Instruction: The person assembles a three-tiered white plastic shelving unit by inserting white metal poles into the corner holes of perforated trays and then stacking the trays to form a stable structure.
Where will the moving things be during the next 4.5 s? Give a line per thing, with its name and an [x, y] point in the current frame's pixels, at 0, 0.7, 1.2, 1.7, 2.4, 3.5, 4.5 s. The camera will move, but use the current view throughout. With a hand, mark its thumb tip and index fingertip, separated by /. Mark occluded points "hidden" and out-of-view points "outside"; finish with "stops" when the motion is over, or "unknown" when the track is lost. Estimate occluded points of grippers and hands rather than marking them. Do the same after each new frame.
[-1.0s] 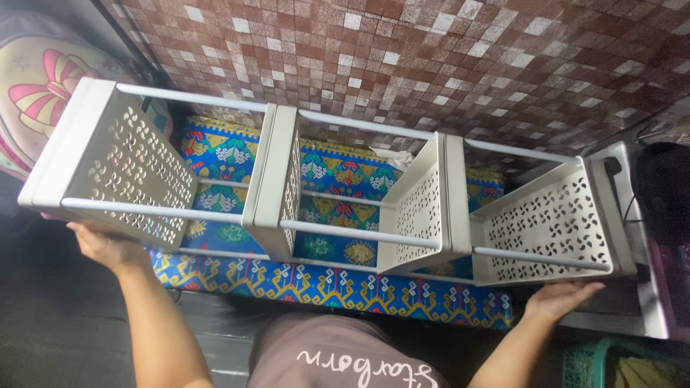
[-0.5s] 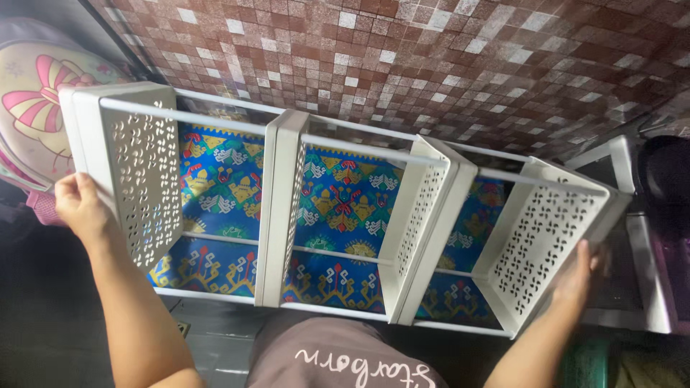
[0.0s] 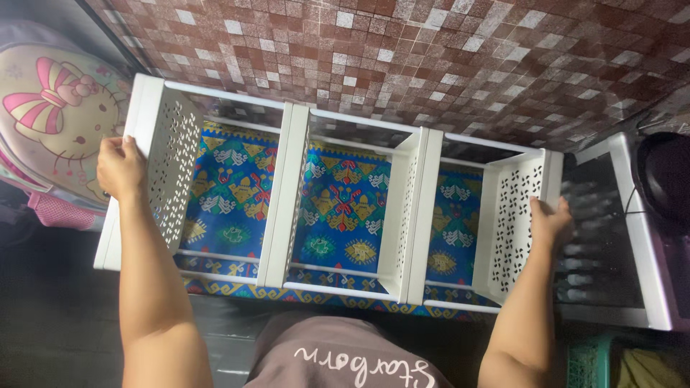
white plastic tiered shelving unit: [345, 203] [341, 205] [340, 212] [343, 208] [350, 194] [350, 163] [347, 186]
left hand: [129, 137]/[124, 145] [121, 149]/[120, 147] [117, 262]/[130, 245] [118, 265]/[126, 251] [45, 160]/[56, 160] [122, 182]/[71, 168] [150, 202]/[115, 194]
right hand: [529, 197]/[561, 196] [531, 195]/[575, 184] [558, 326]/[544, 304] [561, 311]/[551, 291] [614, 222]/[642, 209] [574, 252]/[623, 268] [543, 246]/[575, 244]

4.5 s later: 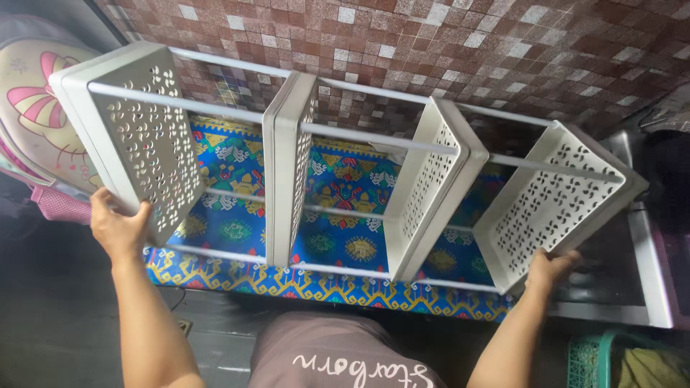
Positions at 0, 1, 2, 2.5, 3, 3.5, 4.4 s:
left hand: [145, 202]/[110, 193] [168, 171]/[134, 157] [296, 182]/[347, 148] [297, 190]/[351, 154] unknown
right hand: [542, 245]/[573, 243] [527, 211]/[549, 201] [450, 208]/[418, 166] [465, 220]/[411, 171] [467, 221]/[412, 172] [465, 220]/[410, 172] [480, 230]/[416, 173]

